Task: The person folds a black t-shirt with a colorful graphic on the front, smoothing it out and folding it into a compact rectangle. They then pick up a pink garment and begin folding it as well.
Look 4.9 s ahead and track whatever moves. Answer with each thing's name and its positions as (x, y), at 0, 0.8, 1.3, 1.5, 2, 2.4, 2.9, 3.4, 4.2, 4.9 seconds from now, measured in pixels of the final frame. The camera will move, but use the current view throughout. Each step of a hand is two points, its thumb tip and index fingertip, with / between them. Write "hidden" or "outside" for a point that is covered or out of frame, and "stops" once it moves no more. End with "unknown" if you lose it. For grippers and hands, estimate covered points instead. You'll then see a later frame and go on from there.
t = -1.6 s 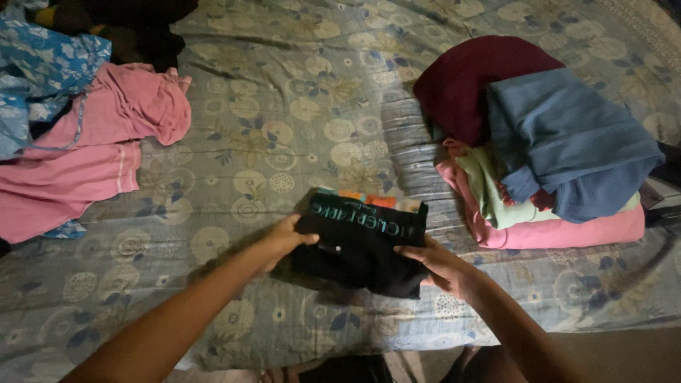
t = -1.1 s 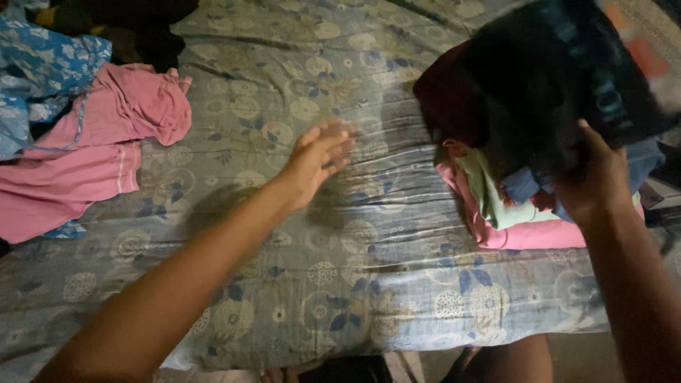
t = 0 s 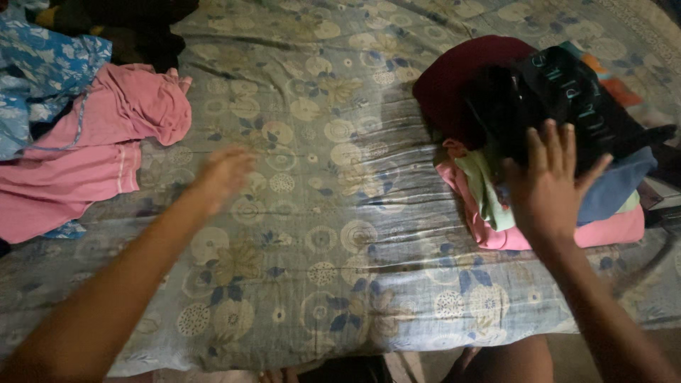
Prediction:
pink drawstring pants: (96, 144) (98, 141) (131, 109) (161, 117) (299, 165) (449, 188) (391, 187) (360, 196) (411, 186) (380, 191)
blue floral garment: (43, 74) (43, 74) (49, 59) (67, 67) (91, 91) (106, 96) stops
left hand: (244, 157)/(246, 150) (127, 111)/(116, 103) (139, 92)/(122, 81) (254, 124)/(243, 117) (394, 212)/(385, 167) (296, 206)/(298, 162) (389, 196)/(391, 179) (374, 176)/(384, 174) (327, 181)/(338, 188) (369, 156)/(339, 138)
right hand: (508, 161)/(528, 134) (419, 209)/(411, 192) (393, 210)/(383, 199) (369, 211)/(362, 188) (396, 180)/(389, 170) (542, 129)/(506, 118) (430, 165)/(424, 137) (383, 215)/(404, 166) (489, 157)/(457, 156) (405, 185)/(402, 180)

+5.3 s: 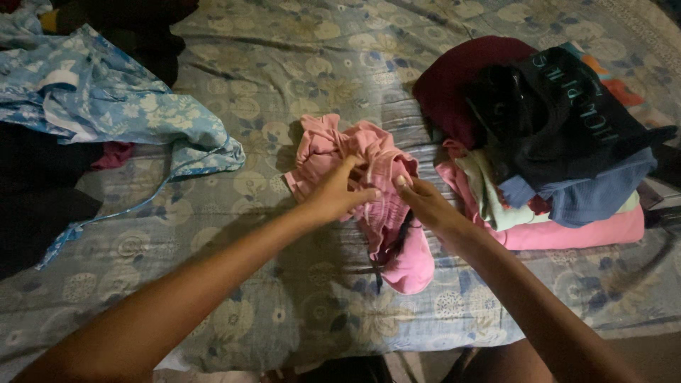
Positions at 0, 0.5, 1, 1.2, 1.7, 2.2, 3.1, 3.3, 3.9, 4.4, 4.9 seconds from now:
pink drawstring pants: (375, 186) (372, 192) (361, 187) (363, 184) (362, 198) (369, 183) (379, 221) (383, 206) (389, 205) (413, 183) (425, 165)
left hand: (379, 197)/(366, 166) (348, 161)/(347, 158) (312, 160)/(300, 144) (279, 160)/(282, 146) (349, 161)/(367, 159) (400, 214)/(411, 184) (403, 213)/(410, 208) (361, 164)/(356, 176) (373, 175)/(364, 191) (417, 276)/(394, 286) (414, 310)/(403, 310)
right hand: (398, 183)/(391, 187) (400, 167)/(394, 163) (427, 170)/(422, 152) (453, 176)/(446, 156) (370, 195)/(362, 186) (357, 180)/(348, 172) (342, 174)/(333, 171) (346, 175)/(337, 174) (342, 160)/(334, 161) (402, 125)/(391, 126) (393, 95)/(383, 100)

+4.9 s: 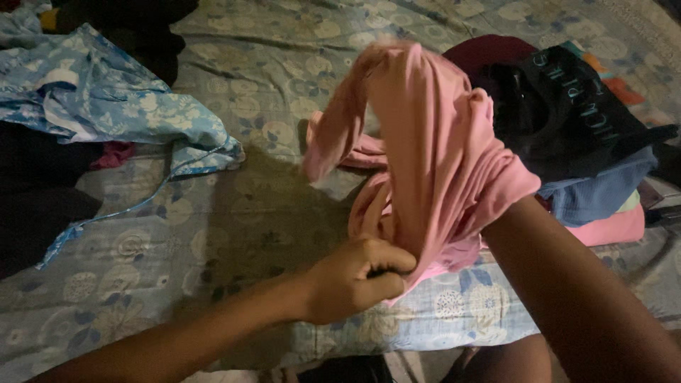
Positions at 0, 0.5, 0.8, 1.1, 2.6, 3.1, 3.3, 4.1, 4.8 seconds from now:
pink drawstring pants: (426, 160) (414, 196) (407, 202) (397, 207) (392, 207) (389, 207) (389, 218) (375, 190) (331, 168)
left hand: (414, 305)/(403, 305) (368, 131)/(356, 142) (354, 121)/(352, 114) (342, 120)/(331, 116) (336, 131)/(331, 127) (344, 113)/(357, 117) (387, 151)/(389, 157) (322, 156)/(329, 130) (198, 123)/(203, 132)
right hand: (393, 89)/(383, 94) (406, 116)/(397, 122) (413, 132)/(404, 138) (412, 142)/(404, 148) (369, 210)/(384, 164) (364, 192)/(371, 155) (361, 185)/(365, 151) (333, 185)/(328, 175) (458, 122)/(443, 124)

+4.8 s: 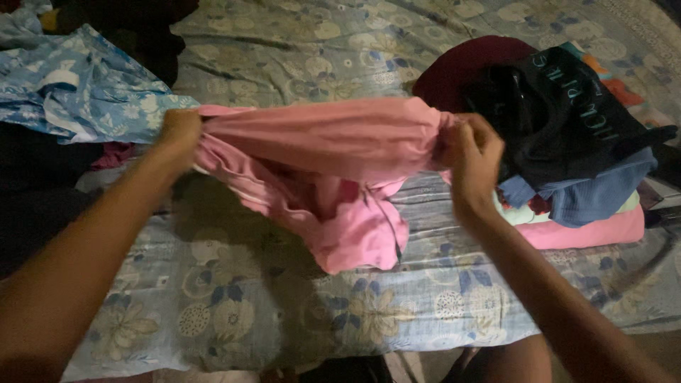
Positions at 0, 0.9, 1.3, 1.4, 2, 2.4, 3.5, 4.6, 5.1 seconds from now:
pink drawstring pants: (330, 170) (335, 195) (333, 199) (336, 199) (368, 172) (346, 187) (354, 183) (347, 193) (367, 204)
left hand: (198, 126)/(203, 135) (306, 154)/(313, 136) (303, 149)/(320, 136) (312, 159)/(320, 141) (274, 150)/(292, 159) (313, 125)/(332, 135) (333, 107)/(330, 120) (286, 148)/(293, 143) (343, 169)/(330, 148)
right hand: (455, 124)/(441, 127) (343, 127)/(341, 122) (324, 160)/(321, 133) (338, 151)/(330, 139) (442, 96)/(423, 108) (341, 180)/(355, 129) (359, 147)/(350, 140) (370, 157)/(378, 164) (368, 117)/(377, 136)

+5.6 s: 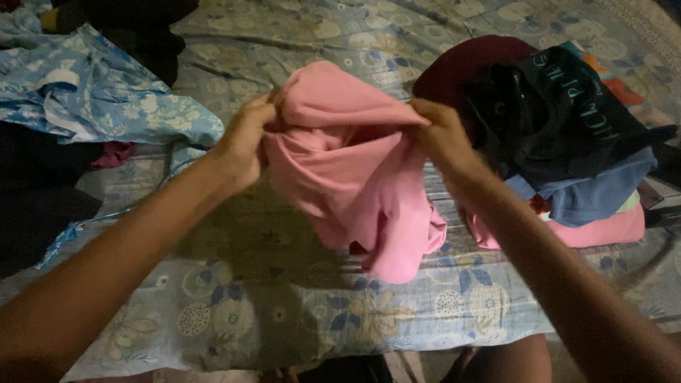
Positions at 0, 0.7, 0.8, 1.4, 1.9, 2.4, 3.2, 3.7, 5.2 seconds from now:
pink drawstring pants: (356, 165) (365, 196) (365, 199) (367, 207) (365, 212) (369, 211) (361, 196) (374, 203) (362, 216)
left hand: (281, 113)/(302, 99) (315, 154)/(317, 121) (322, 161)/(331, 132) (343, 119)/(347, 129) (358, 111)/(358, 118) (379, 118)/(378, 130) (301, 127)/(296, 134) (366, 141)/(362, 122) (356, 126)/(362, 133)
right hand: (401, 130)/(384, 124) (382, 123)/(357, 134) (377, 125)/(353, 135) (394, 147)/(401, 122) (374, 140)/(361, 137) (363, 164)/(375, 121) (371, 139)/(383, 136) (381, 122)/(386, 128) (348, 191)/(355, 167)

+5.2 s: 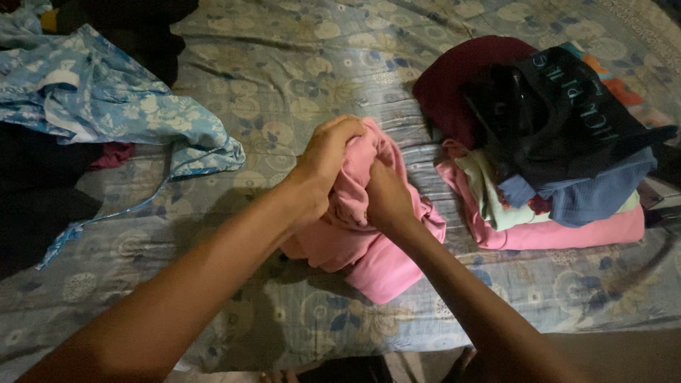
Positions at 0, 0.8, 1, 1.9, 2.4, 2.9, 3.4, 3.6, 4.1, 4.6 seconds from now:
pink drawstring pants: (362, 218) (372, 207) (377, 213) (369, 213) (371, 213) (369, 218) (365, 212) (365, 212) (359, 216) (360, 215)
left hand: (356, 127)/(362, 135) (367, 125)/(338, 123) (405, 132)/(387, 124) (343, 174)/(337, 146) (350, 142)/(357, 153) (358, 132)/(367, 148) (352, 185)/(349, 132) (324, 176)/(331, 121) (339, 147)/(320, 144) (315, 138)/(328, 144)
right hand: (348, 192)/(355, 169) (428, 73)/(414, 108) (435, 80)/(428, 119) (423, 148)/(399, 149) (407, 147)/(402, 150) (391, 178)/(390, 174) (413, 138)/(405, 134) (397, 144)/(379, 136) (371, 175)/(381, 143) (392, 202)/(390, 190)

